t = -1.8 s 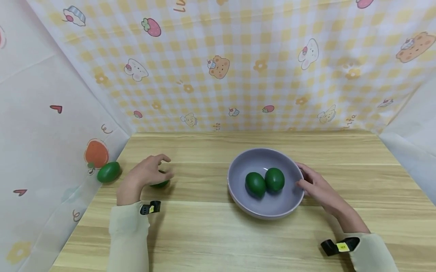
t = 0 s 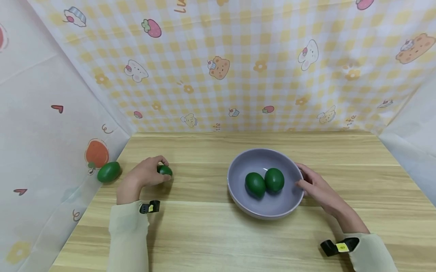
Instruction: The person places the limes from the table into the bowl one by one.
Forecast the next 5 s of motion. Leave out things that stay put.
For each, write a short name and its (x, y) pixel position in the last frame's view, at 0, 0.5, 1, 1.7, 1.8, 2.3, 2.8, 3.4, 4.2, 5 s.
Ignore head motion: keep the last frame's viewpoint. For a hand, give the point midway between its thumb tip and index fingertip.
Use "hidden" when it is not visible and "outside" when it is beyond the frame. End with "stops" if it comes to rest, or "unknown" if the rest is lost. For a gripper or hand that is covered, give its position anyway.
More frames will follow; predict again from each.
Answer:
green lime: (163, 172) (167, 161) (174, 157) (181, 154) (183, 153) (190, 150) (199, 149) (211, 146) (224, 142) (236, 144)
left hand: (166, 174) (170, 161) (176, 155) (182, 149) (183, 148) (190, 145) (199, 143) (212, 141) (226, 139) (241, 144)

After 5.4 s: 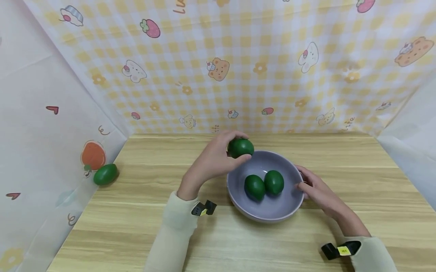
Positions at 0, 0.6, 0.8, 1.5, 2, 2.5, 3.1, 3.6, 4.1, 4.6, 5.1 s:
green lime: (241, 148) (246, 149) (246, 149) (258, 172) stops
left hand: (248, 150) (252, 150) (253, 150) (251, 149) (248, 150) (241, 150) (227, 145) (210, 141) (194, 137) (172, 134) (157, 135)

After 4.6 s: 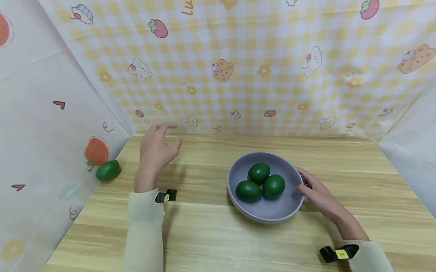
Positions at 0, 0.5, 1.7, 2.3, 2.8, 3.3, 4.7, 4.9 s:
left hand: (175, 133) (161, 134) (157, 136) (150, 137) (137, 139) (128, 140) (113, 148) (110, 151)

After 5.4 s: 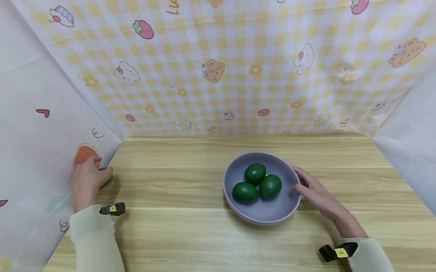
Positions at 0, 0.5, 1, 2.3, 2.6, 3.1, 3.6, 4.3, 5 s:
green lime: (102, 178) (102, 178) (102, 177) (106, 168) (111, 165) (118, 160) (127, 155) (141, 150) (160, 150)
left hand: (97, 165) (98, 173) (99, 173) (100, 160) (105, 157) (115, 152) (123, 146) (139, 142) (159, 143)

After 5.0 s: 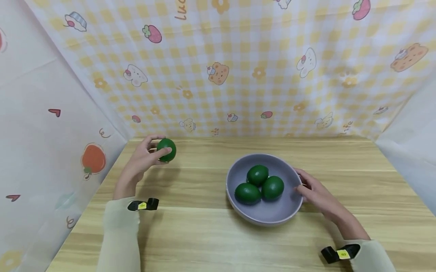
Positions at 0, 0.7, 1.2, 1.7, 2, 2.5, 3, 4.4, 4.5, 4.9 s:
green lime: (166, 150) (174, 149) (179, 148) (183, 148) (186, 148) (192, 146) (199, 147) (214, 145) (216, 145) (222, 145)
left hand: (164, 143) (172, 143) (178, 141) (181, 141) (184, 141) (192, 140) (198, 141) (214, 139) (216, 139) (222, 139)

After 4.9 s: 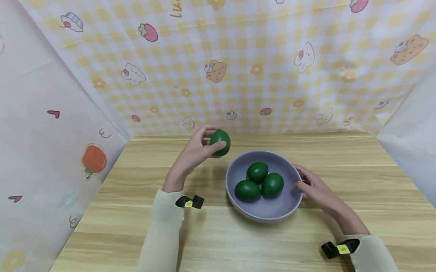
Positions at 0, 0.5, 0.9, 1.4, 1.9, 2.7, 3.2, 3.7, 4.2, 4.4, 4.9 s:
green lime: (220, 143) (225, 142) (229, 141) (234, 140) (243, 142) (252, 145) (255, 146) (253, 150) (253, 153) (253, 155) (255, 158)
left hand: (220, 137) (225, 136) (230, 135) (235, 134) (245, 135) (255, 140) (259, 144) (259, 148) (260, 152) (259, 155) (261, 160)

